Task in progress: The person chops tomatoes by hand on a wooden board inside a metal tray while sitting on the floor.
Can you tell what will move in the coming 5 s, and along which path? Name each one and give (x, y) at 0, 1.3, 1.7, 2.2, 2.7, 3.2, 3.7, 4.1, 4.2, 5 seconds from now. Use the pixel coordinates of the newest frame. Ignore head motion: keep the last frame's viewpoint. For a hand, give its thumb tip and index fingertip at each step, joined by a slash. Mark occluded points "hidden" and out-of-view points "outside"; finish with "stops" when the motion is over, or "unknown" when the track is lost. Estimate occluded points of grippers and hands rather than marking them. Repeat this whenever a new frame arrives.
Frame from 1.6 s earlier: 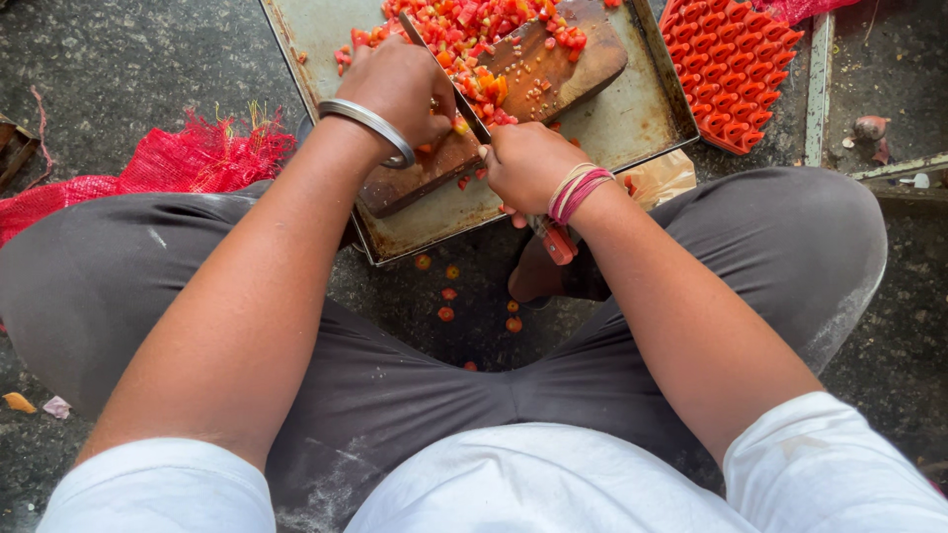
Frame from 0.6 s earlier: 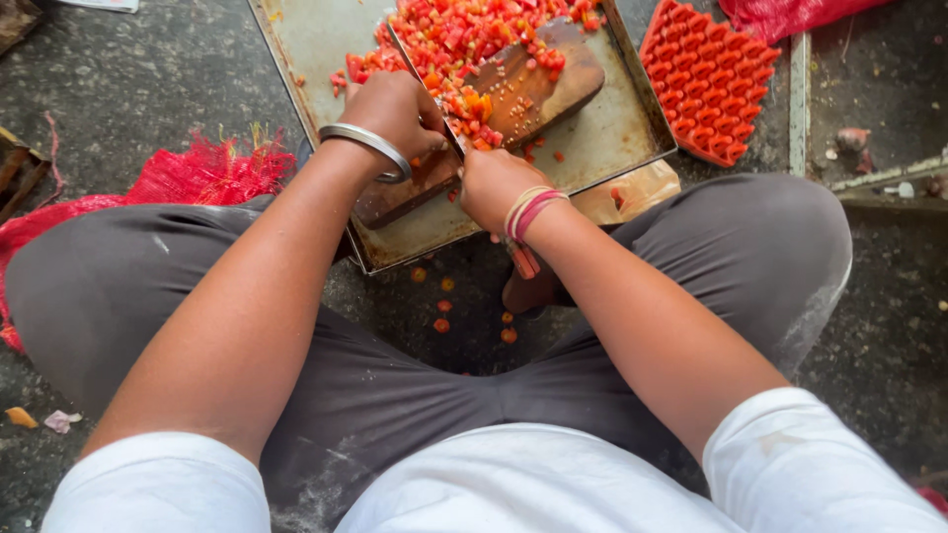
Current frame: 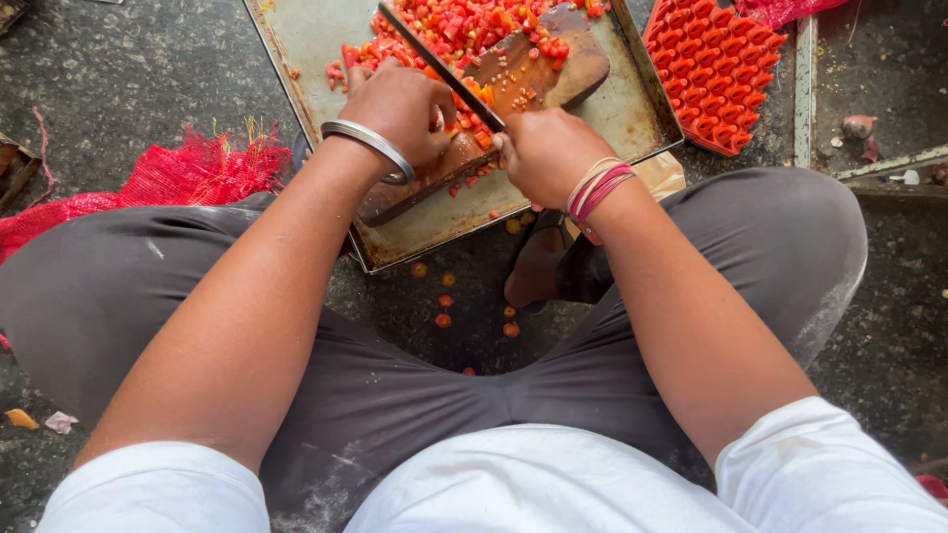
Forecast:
long knife with red handle: (486, 116) (466, 144) (463, 139) (469, 137) (483, 130) (474, 138) (480, 133) (473, 135) (472, 135) (452, 146)
partly cut tomato: (449, 127) hidden hidden (417, 133) (431, 134) (435, 133) (429, 139) (430, 129) (431, 128) (436, 120)
left hand: (439, 136)/(442, 127) (433, 135)/(436, 134) (440, 135)/(441, 130) (418, 152)/(419, 108) (421, 157)/(414, 122) (426, 154)/(434, 112) (408, 150)/(453, 127) (426, 141)/(430, 99) (425, 140)/(431, 103) (422, 132)/(424, 122)
right hand: (494, 135)/(514, 162) (469, 164)/(489, 191) (475, 177)/(490, 194) (471, 156)/(493, 171) (493, 149)/(513, 170) (484, 157)/(502, 163) (485, 154)/(502, 160) (485, 155)/(501, 161) (486, 153)/(500, 160) (481, 195)/(479, 160)

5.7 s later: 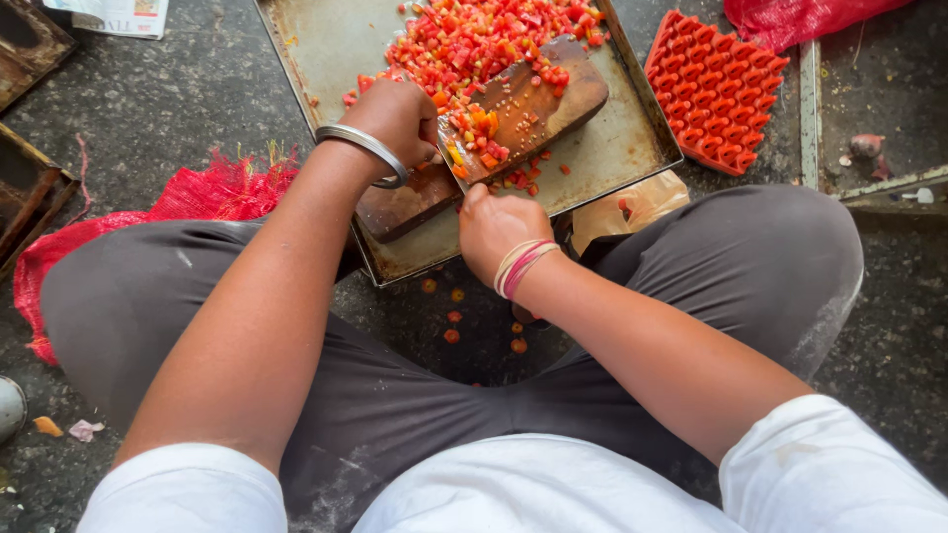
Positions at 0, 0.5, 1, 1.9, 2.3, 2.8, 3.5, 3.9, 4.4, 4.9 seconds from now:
right hand: (476, 214)/(484, 210) (478, 193)/(482, 182) (483, 230)/(486, 217) (452, 194)/(465, 200) (475, 224)/(480, 217) (461, 182)/(476, 193) (462, 209)/(476, 219) (474, 211)/(479, 214) (449, 189)/(467, 207) (459, 189)/(474, 201)

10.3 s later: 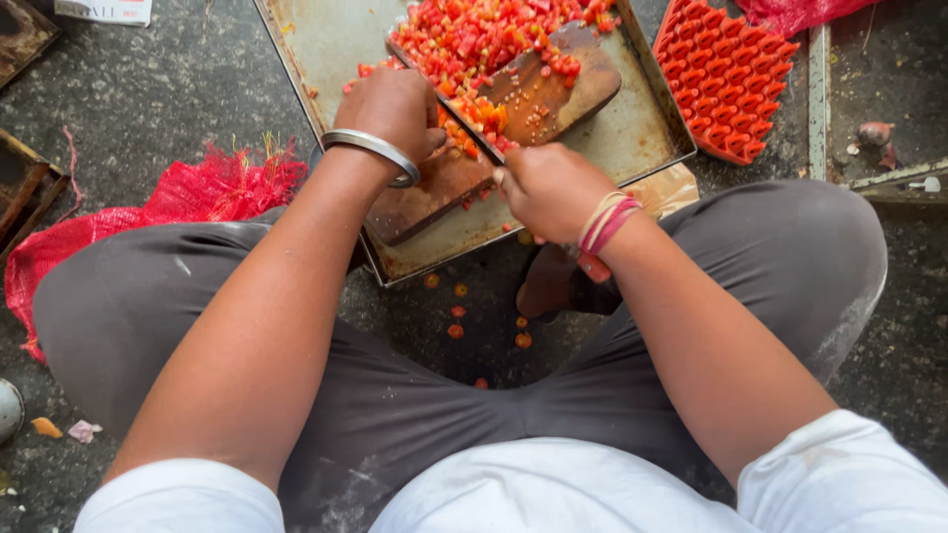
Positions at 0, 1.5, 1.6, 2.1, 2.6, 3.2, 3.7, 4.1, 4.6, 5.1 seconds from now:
long knife with red handle: (490, 151) (531, 124) (573, 98) (601, 69) (648, 29) (610, 22) stops
left hand: (438, 139)/(428, 127) (464, 49)/(438, 39) (467, 57)/(447, 48) (468, 103)/(447, 82) (494, 182)/(482, 89) (518, 169)/(531, 64) (510, 194)/(522, 106) (527, 194)/(534, 121) (540, 179)/(537, 114) (504, 211)/(499, 153)
right hand: (497, 175)/(517, 195) (570, 166)/(584, 172) (590, 136)/(595, 139) (602, 93)/(614, 73) (644, 86)/(656, 61) (594, 173)/(582, 177) (595, 194)/(599, 198) (594, 228)/(601, 228) (619, 258)/(628, 243) (546, 177)/(557, 134)

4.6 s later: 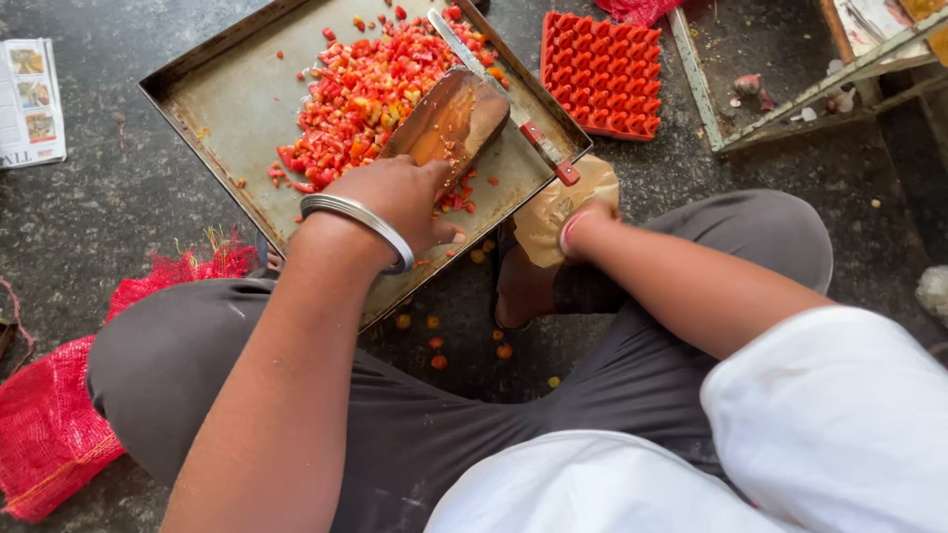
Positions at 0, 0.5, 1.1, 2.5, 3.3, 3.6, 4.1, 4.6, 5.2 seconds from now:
long knife with red handle: (501, 95) (501, 95) (501, 95) (318, 214) (374, 170) (377, 180) (346, 205) (382, 279) (381, 269)
red tomato: hidden (484, 183) (437, 180) (372, 181) (271, 147) (310, 157) (407, 197) (411, 227) (435, 249)
tomato stem-end slice: hidden hidden hidden hidden (286, 157) (330, 173) (420, 193) (429, 227) (449, 205)
left hand: (458, 237)/(439, 175) (433, 276)/(414, 219) (457, 195)/(440, 165) (319, 143)/(387, 182) (188, 117)/(272, 139) (242, 124)/(316, 149) (359, 155)/(417, 191) (419, 204)/(429, 188) (439, 219)/(444, 187)
right hand: (566, 260)/(571, 243) (469, 221)/(467, 179) (478, 166)/(479, 81) (394, 231)/(432, 227) (434, 186)/(470, 170) (437, 196)/(467, 189) (418, 215)/(456, 196) (435, 265)/(458, 188) (445, 257)/(481, 186)

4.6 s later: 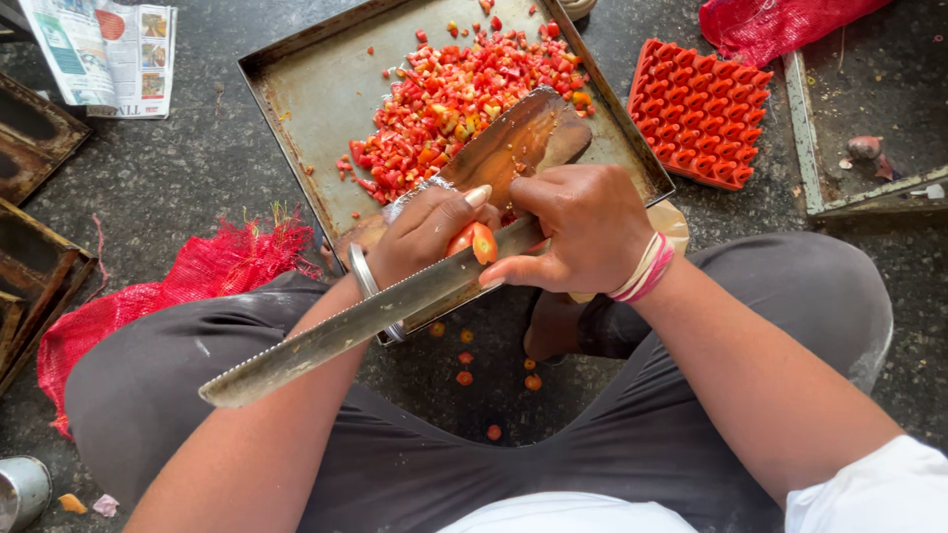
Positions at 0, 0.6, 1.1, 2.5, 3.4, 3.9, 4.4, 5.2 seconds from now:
long knife with red handle: (430, 286) (431, 276) (673, 83) (456, 185) (440, 194) (445, 193) (445, 198) (440, 192)
red tomato: (467, 240) (485, 265) (494, 218) (435, 204) (437, 215) (440, 213) (440, 215) (433, 211)
tomato stem-end slice: (484, 244) (508, 226) hidden hidden hidden hidden hidden hidden
left hand: (478, 219)/(491, 205) (494, 237)/(506, 206) (487, 170)/(494, 200) (429, 219)/(442, 192) (429, 219)/(430, 210) (436, 219)/(429, 209) (436, 218)/(429, 206) (427, 210)/(422, 201)
right hand: (483, 282)/(519, 210) (495, 277)/(544, 212) (674, 54)/(625, 110) (477, 210)/(491, 218) (461, 227)/(473, 229) (464, 222)/(475, 221) (475, 245)/(485, 216) (472, 258)/(499, 239)

